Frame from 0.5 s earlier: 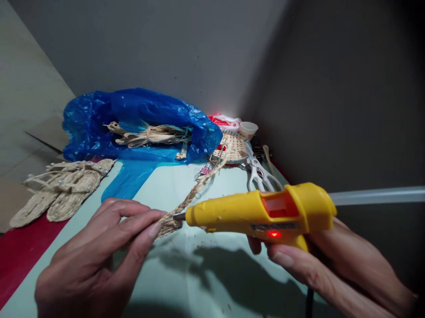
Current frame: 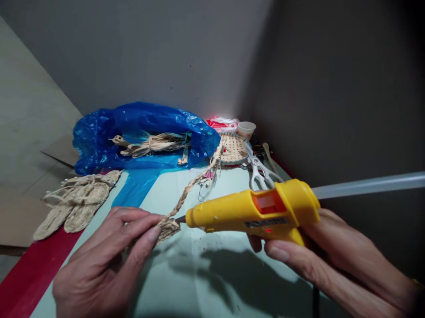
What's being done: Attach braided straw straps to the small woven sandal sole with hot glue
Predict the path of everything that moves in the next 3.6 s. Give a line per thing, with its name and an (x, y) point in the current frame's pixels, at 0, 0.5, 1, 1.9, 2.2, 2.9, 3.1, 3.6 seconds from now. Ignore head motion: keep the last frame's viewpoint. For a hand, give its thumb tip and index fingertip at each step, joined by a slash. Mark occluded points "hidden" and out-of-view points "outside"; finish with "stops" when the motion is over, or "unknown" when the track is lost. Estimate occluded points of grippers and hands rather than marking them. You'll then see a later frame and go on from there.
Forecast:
small woven sandal sole with straw braid: (166, 230) (164, 230) (162, 231) (158, 234) (158, 234) (157, 238) (156, 237) (160, 240)
right hand: (264, 244)/(262, 247) (272, 250)/(242, 227) (275, 251)/(241, 219) (272, 254)/(240, 213) (271, 248)/(240, 211) (272, 249)/(242, 208) (275, 253)/(244, 199) (274, 255)/(239, 209)

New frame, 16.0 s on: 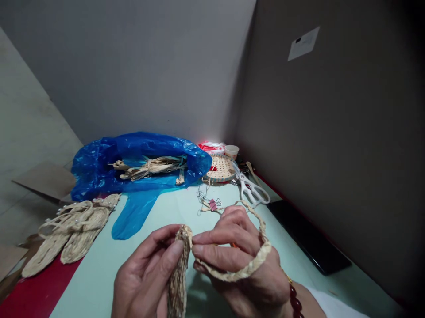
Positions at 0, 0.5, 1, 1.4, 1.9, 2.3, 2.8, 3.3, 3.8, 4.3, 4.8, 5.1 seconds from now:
small woven sandal sole with straw braid: (179, 274) (176, 276) (177, 281) (180, 281) (184, 284) (184, 283) (180, 276) (184, 269) (184, 271) (182, 272) (185, 252) (200, 250)
right hand: (198, 262)/(189, 249) (191, 274)/(186, 253) (198, 263)/(185, 258) (201, 265)/(182, 255) (195, 263)/(179, 252) (197, 261)/(183, 251) (183, 260)/(178, 246) (187, 244)/(177, 244) (191, 242)/(181, 245) (192, 251)/(180, 260) (188, 246)/(182, 237) (197, 240)/(192, 237)

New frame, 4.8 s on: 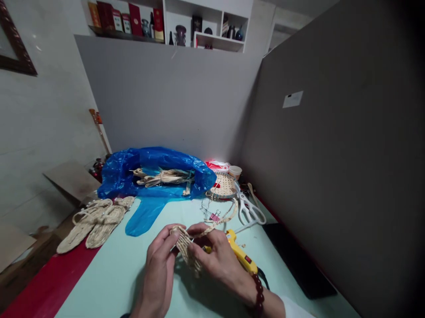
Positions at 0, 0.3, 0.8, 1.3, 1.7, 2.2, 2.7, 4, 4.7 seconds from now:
small woven sandal sole with straw braid: (187, 250) (199, 250) (200, 250) (205, 239) (208, 238) (203, 245) (201, 250) (200, 265) (212, 275)
left hand: (182, 227)/(182, 231) (186, 227)/(185, 229) (186, 233)/(184, 235) (153, 212)/(156, 212) (170, 220)/(172, 221) (179, 222)/(184, 229) (187, 234)/(186, 239) (192, 238)/(189, 243) (194, 243)/(194, 247)
right hand: (189, 246)/(185, 239) (198, 242)/(193, 239) (200, 243)/(195, 242) (198, 226)/(196, 223) (206, 229)/(206, 227) (206, 240)/(200, 237) (204, 247)/(198, 245) (202, 245)/(197, 246) (202, 239)/(208, 246)

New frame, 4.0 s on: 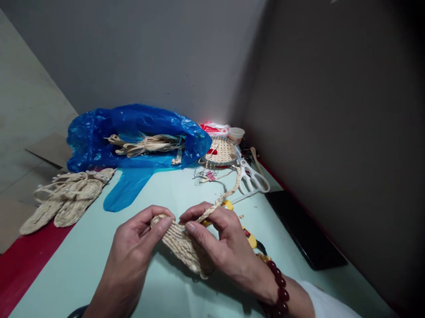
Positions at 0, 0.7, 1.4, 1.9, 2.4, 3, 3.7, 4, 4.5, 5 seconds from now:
small woven sandal sole with straw braid: (184, 247) (197, 262) (189, 261) (182, 235) (183, 234) (184, 217) (183, 222) (182, 219) (181, 224) (177, 230)
left hand: (174, 216)/(172, 220) (176, 222)/(179, 225) (171, 219)/(172, 225) (160, 211)/(167, 213) (164, 213)/(166, 218) (121, 190)/(131, 189) (153, 196)/(159, 203) (151, 196)/(153, 196) (167, 206)/(169, 215) (156, 212)/(163, 218)
right hand: (187, 224)/(180, 226) (184, 219)/(193, 226) (182, 221)/(189, 227) (187, 234)/(176, 225) (187, 230)/(180, 228) (193, 213)/(189, 213) (190, 216)/(190, 211) (192, 215)/(191, 210) (188, 223)/(188, 215) (186, 240)/(183, 233)

